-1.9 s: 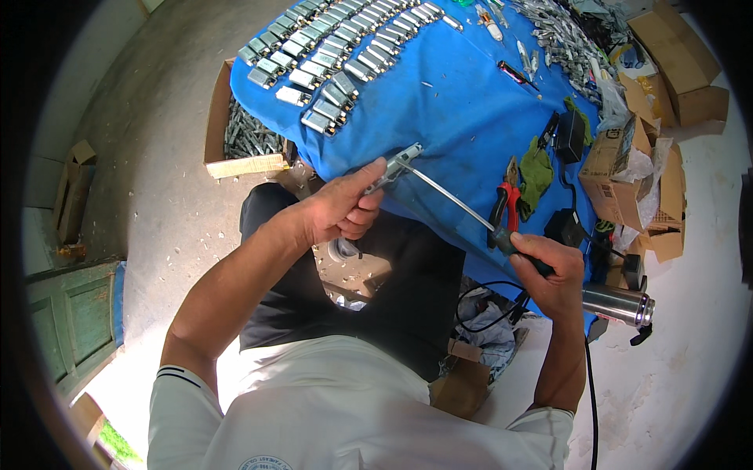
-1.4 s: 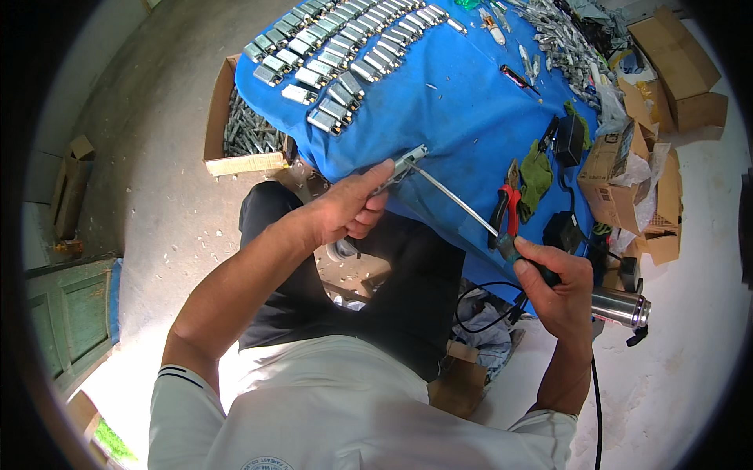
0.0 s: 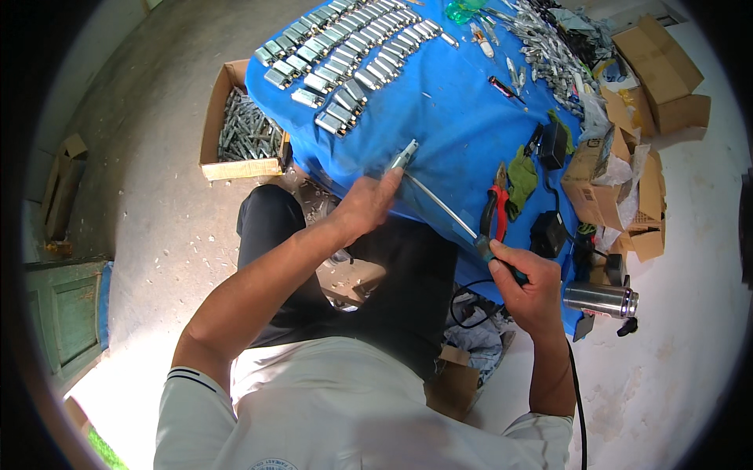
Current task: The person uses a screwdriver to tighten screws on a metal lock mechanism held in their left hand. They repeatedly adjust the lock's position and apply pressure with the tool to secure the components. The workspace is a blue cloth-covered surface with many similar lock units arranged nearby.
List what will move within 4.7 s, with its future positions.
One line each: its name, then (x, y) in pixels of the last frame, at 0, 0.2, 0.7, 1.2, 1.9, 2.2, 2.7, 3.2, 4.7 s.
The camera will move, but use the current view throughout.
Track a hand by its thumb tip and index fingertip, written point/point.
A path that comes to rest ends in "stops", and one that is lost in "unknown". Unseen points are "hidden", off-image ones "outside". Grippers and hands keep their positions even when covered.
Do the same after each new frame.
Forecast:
long screwdriver with teal and black handle: (469, 230) (476, 234) (472, 224) (477, 202) (482, 205) (482, 204) (477, 204) (469, 213) (481, 206)
left hand: (403, 165)/(376, 207) (401, 171)/(375, 208) (402, 166)/(375, 208) (396, 163)/(376, 208) (397, 162)/(374, 206) (395, 163)/(373, 206) (395, 165)/(371, 209) (388, 162)/(367, 205) (397, 162)/(376, 206)
right hand: (496, 264)/(496, 244) (502, 271)/(503, 250) (498, 261)/(499, 241) (511, 238)/(507, 216) (512, 238)/(510, 217) (514, 239)/(513, 218) (512, 229)/(505, 214) (496, 242)/(493, 225) (516, 235)/(511, 215)

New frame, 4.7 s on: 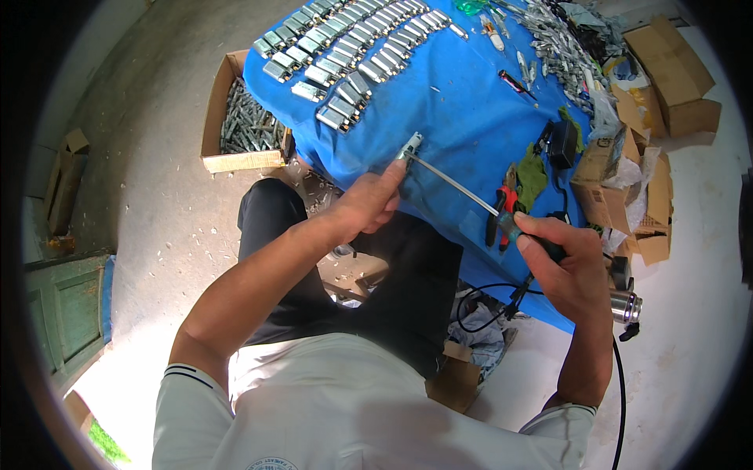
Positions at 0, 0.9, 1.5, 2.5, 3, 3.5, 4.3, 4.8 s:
long screwdriver with teal and black handle: (491, 209) (467, 225) (475, 228) (491, 235) (487, 235) (477, 191) (438, 149) (399, 167)
silver metal lock mechanism: (405, 154) (402, 153) (403, 158) (402, 167) (404, 167) (407, 169) (426, 210) (423, 225)
left hand: (403, 159)/(381, 204) (410, 156)/(388, 201) (407, 170)/(383, 200) (411, 180)/(377, 202) (415, 180)/(378, 205) (420, 186)/(382, 209) (428, 250)/(396, 260) (399, 191)/(393, 233)
right hand: (526, 242)/(522, 221) (499, 257)/(490, 245) (492, 269)/(496, 247) (512, 278)/(515, 258) (512, 274)/(515, 254) (476, 243)/(491, 217) (435, 208)/(427, 186) (431, 224)/(416, 195)

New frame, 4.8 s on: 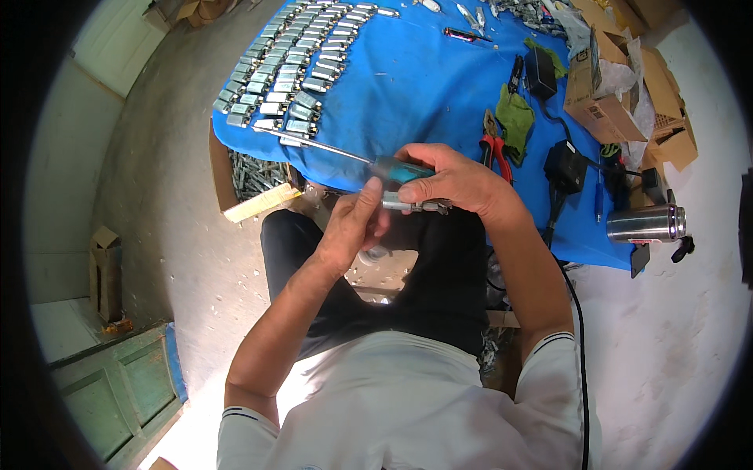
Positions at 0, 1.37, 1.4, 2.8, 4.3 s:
long screwdriver with teal and black handle: (359, 159) (380, 101) (381, 100) (477, 210) (486, 205)
silver metal lock mechanism: (406, 203) (388, 170) (389, 169) (388, 167) (396, 165)
left hand: (373, 180)/(384, 221) (367, 166)/(370, 200) (367, 166)/(370, 200) (366, 168)/(367, 201) (380, 166)/(377, 203)
right hand: (403, 199)/(392, 178) (398, 137)/(409, 111) (398, 137)/(410, 112) (512, 246)/(510, 218) (525, 240)/(519, 211)

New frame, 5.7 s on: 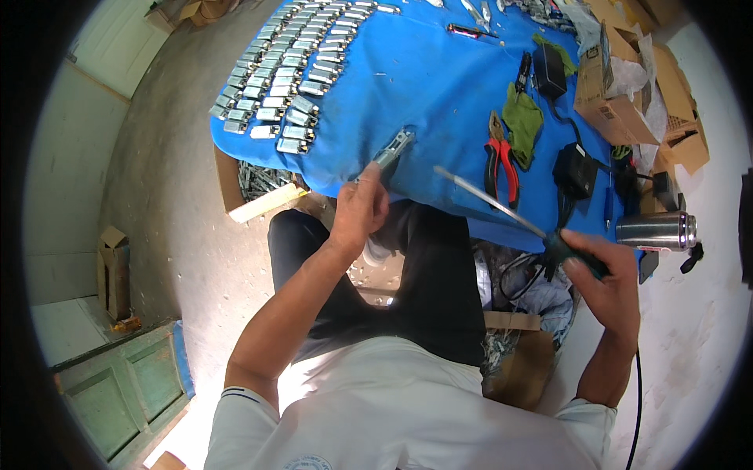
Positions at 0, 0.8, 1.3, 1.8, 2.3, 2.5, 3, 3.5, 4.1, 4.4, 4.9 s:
long screwdriver with teal and black handle: (527, 224) (469, 199) (470, 194) (465, 191) (454, 185) (453, 181) (474, 194) (467, 191) (481, 183) (478, 181) (479, 171)
silver metal lock mechanism: (387, 156) (381, 154) (377, 155) (379, 156) (386, 151) (382, 143) stops
left hand: (372, 164)/(371, 209) (357, 158)/(362, 208) (347, 162)/(350, 201) (334, 162)/(327, 193) (371, 155)/(352, 163) (367, 147)/(351, 157) (368, 148)/(355, 158) (368, 146)/(355, 159) (371, 145)/(359, 158) stops
right hand: (567, 267)/(566, 236) (504, 236)/(501, 205) (507, 227)/(503, 198) (501, 219)/(494, 196) (485, 213)/(480, 192) (488, 212)/(482, 188) (506, 233)/(501, 207) (503, 227)/(496, 204) (519, 217)/(513, 191) (515, 216)/(507, 189) (518, 201)/(508, 175)

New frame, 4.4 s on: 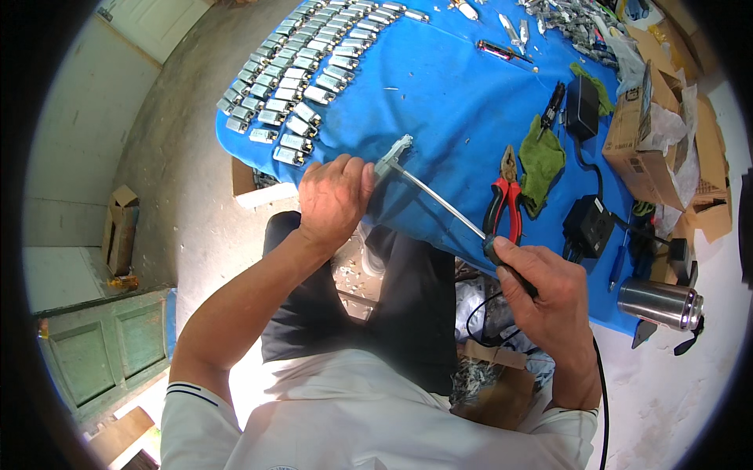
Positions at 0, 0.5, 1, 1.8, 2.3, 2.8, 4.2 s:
long screwdriver with teal and black handle: (473, 227) (477, 216) (476, 209) (481, 216) stops
right hand: (506, 272)/(502, 242) (513, 255)/(507, 226) (517, 231)/(505, 214) (521, 254)/(515, 227) (522, 259)/(518, 233) (518, 257)/(512, 230) (521, 252)/(507, 224)

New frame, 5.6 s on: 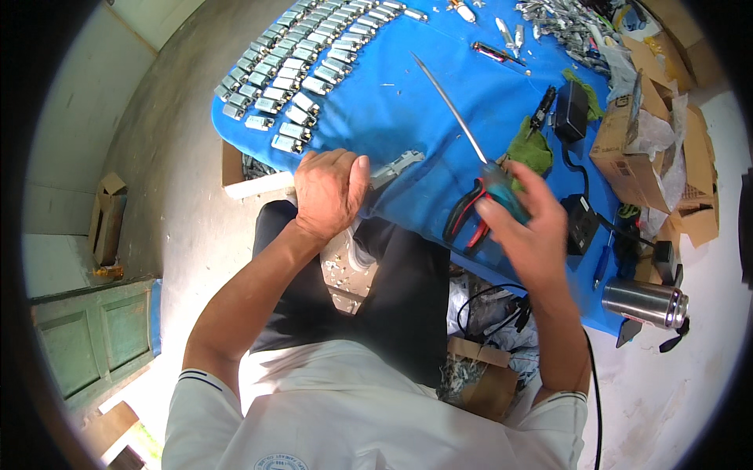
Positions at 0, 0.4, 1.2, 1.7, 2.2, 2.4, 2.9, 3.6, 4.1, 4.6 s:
long screwdriver with teal and black handle: (478, 150) (415, 124) (377, 149) (349, 176) (418, 105) (446, 199) (429, 267) (419, 275) (414, 280) (412, 270)
silver metal lock mechanism: (389, 172) (392, 172) (372, 169) (349, 183) (368, 180) (369, 179) (370, 180) (372, 180) (374, 176) (373, 172)
left hand: (366, 159)/(353, 175) (371, 163)/(356, 181) (339, 163)/(345, 208) (323, 152)/(341, 206) (340, 162)/(347, 194) (337, 168)/(349, 205) (339, 173)/(351, 206) (351, 185)/(360, 219) (355, 183)/(359, 219) (358, 181)/(357, 218)
right hand: (485, 202)/(497, 176) (410, 162)/(420, 159) (379, 200)/(407, 178) (396, 208)/(401, 181) (430, 166)/(448, 134) (467, 259)/(476, 221) (455, 317)/(457, 285) (438, 330)/(445, 287) (421, 325)/(425, 288) (418, 316)/(426, 278)

